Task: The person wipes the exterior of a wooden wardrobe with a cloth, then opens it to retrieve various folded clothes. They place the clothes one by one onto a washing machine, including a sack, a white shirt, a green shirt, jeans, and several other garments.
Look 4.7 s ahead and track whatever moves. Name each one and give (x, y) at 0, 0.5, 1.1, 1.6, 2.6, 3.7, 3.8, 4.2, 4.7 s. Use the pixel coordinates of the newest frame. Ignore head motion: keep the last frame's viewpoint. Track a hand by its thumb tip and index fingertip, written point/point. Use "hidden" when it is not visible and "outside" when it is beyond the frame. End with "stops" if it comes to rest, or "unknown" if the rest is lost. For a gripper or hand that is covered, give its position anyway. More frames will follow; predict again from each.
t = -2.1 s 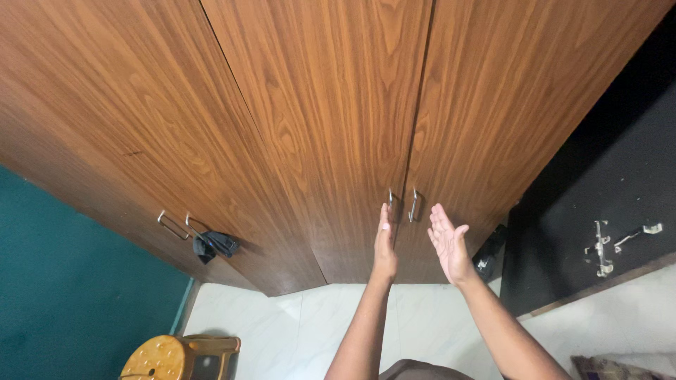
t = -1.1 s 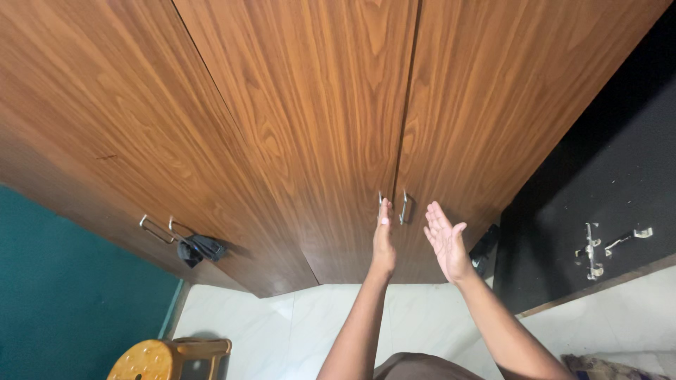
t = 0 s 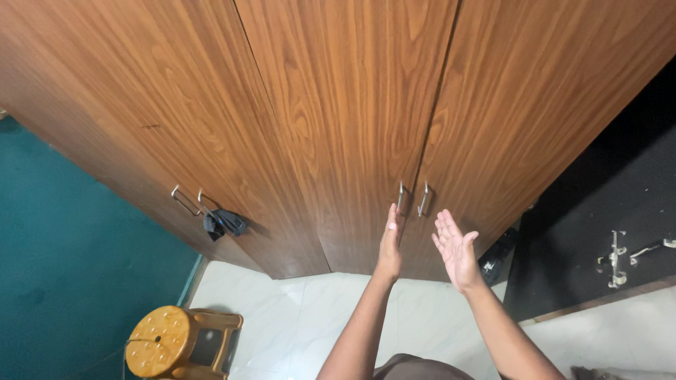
white wiping cloth: hidden hidden outside outside hidden outside outside outside (339, 189)
left hand: (391, 222)/(393, 206) (373, 234)/(373, 216) (237, 293)/(234, 274) (262, 267)/(266, 251) (402, 208)/(392, 201) outside outside (72, 378)/(77, 376) (304, 231)/(333, 209)
right hand: (477, 233)/(445, 212) (446, 231)/(415, 215) (319, 254)/(298, 252) (348, 238)/(330, 231) (444, 215)/(432, 210) (160, 332)/(142, 330) (153, 345)/(135, 344) (205, 314)/(193, 302) (361, 201)/(359, 191)

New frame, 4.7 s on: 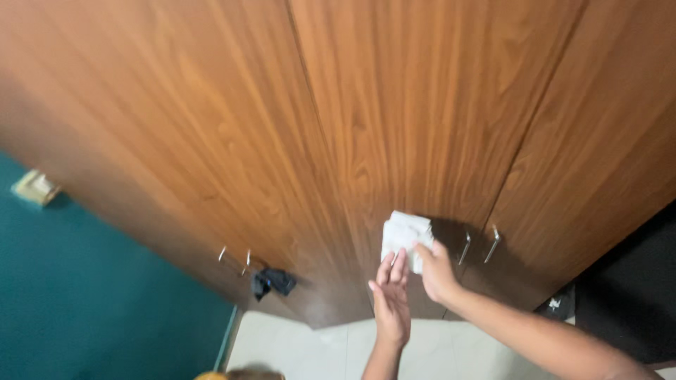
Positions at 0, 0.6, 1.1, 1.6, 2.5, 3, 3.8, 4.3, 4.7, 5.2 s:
white wiping cloth: (407, 237) (390, 170) (380, 164) (452, 190) (546, 128) (589, 87) (550, 206) (548, 239) (520, 252) (553, 219)
left hand: (370, 284)/(393, 256) (413, 331)/(428, 321) (400, 367)/(410, 358) (405, 370)/(414, 365) (435, 359)/(442, 359) (423, 361)/(433, 362) (442, 363)/(448, 364) (420, 374)/(427, 372) (429, 376)/(434, 375) (438, 365)/(444, 363)
right hand: (415, 243)/(410, 233) (404, 184)/(387, 167) (383, 174)/(372, 157) (463, 191)/(444, 177) (499, 161)/(527, 120) (541, 116)/(579, 76) (510, 206)/(547, 206) (518, 231)/(551, 236) (556, 232)/(553, 234) (523, 231)/(542, 219)

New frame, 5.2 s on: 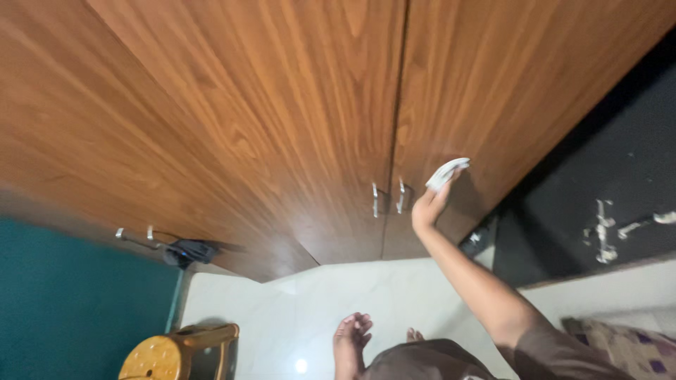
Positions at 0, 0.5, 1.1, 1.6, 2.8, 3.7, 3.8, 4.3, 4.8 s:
white wiping cloth: (447, 173) (374, 197) (333, 291) (237, 354) hidden hidden hidden hidden hidden
wooden wardrobe door: (481, 116) (481, 116) (481, 116) (481, 116) (481, 116) (512, 103) (522, 110) (651, 180) outside
wooden wardrobe door: (301, 116) (301, 116) (301, 116) (301, 116) (301, 116) (285, 100) (285, 101) (279, 97) (281, 72)
left hand: (349, 319)/(357, 316) (322, 338)/(330, 333) (324, 324)/(321, 323) (227, 366)/(226, 362) (348, 209)/(357, 203) (375, 195)/(375, 198) (377, 197)/(377, 200) (383, 203)/(383, 205) (386, 197)/(388, 203)
right hand: (432, 185)/(449, 171) (370, 216)/(362, 207) (340, 289)/(328, 282) (338, 283)/(331, 274) (420, 199)/(415, 193) (412, 221)/(410, 227) (420, 233)/(417, 238) (498, 296)/(491, 287) (567, 317)/(576, 307)

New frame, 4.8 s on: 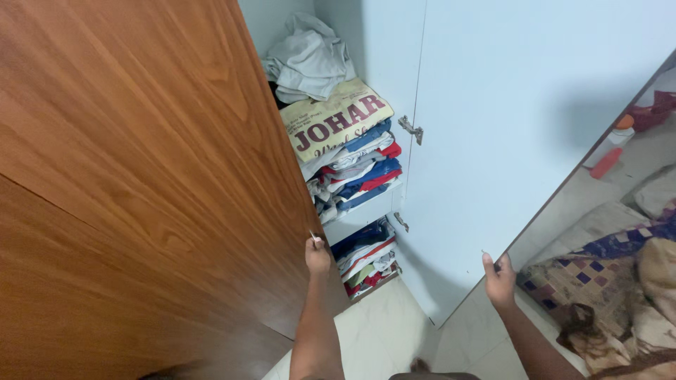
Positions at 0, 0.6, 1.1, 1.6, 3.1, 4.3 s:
wooden wardrobe door: (507, 148) (511, 152) (490, 142) (475, 141) (488, 169) (488, 169)
wooden wardrobe door: (174, 169) (173, 178) (200, 191) (172, 232) (73, 302) (73, 302)
yellow JOHAR bag: (336, 121) (336, 121) (336, 121) (336, 121) (336, 121) (356, 174)
left hand: (318, 234)/(322, 238) (316, 237)/(321, 240) (323, 271)/(329, 275) (302, 341)/(310, 343) (326, 371)/(339, 371) (342, 204)/(328, 200)
right hand: (489, 254)/(491, 244) (504, 247)/(507, 242) (496, 238)/(501, 235) (501, 233)/(504, 234) (381, 214)/(376, 212) (380, 181)/(363, 180)

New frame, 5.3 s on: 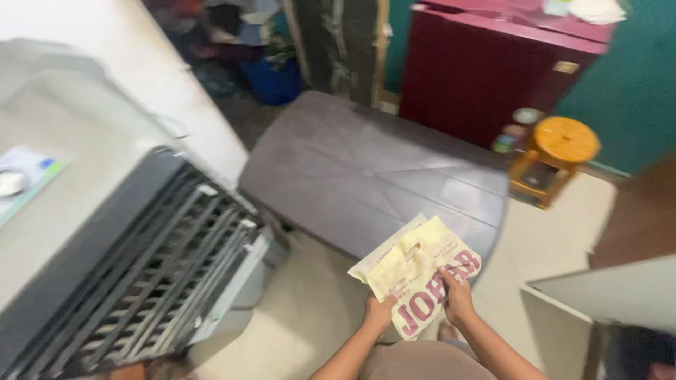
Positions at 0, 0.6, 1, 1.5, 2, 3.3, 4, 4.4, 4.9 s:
yellow JOHAR bag: (418, 277) (357, 220) (336, 179) (307, 179) (298, 184) stops
left hand: (395, 296)/(396, 290) (341, 231)/(342, 229) (317, 186)/(313, 184) (301, 196)/(287, 198) (354, 249)/(356, 258) outside outside outside outside
right hand: (443, 270)/(440, 262) (368, 213)/(375, 204) (345, 175)/(350, 168) (396, 233)/(394, 236) (431, 309)/(429, 306) outside outside outside outside

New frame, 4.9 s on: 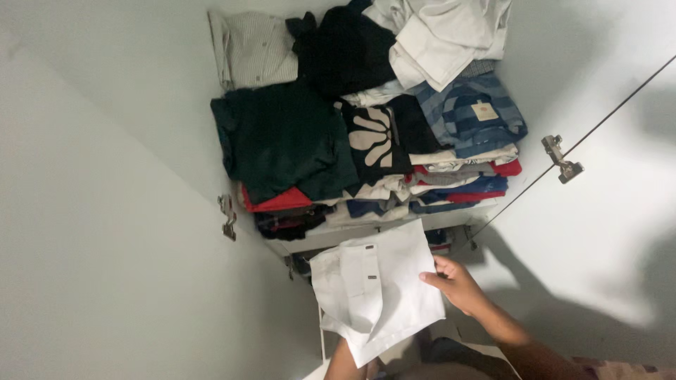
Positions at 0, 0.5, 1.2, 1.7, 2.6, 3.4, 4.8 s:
folded white shirt: (377, 290) (406, 367) outside outside outside hidden hidden
left hand: (343, 270)/(370, 255) (348, 374)/(369, 340) outside outside outside outside (303, 293)/(319, 281)
right hand: (422, 272)/(418, 256) (433, 337)/(417, 314) outside outside outside (464, 367)/(453, 358) (324, 133)/(316, 124)

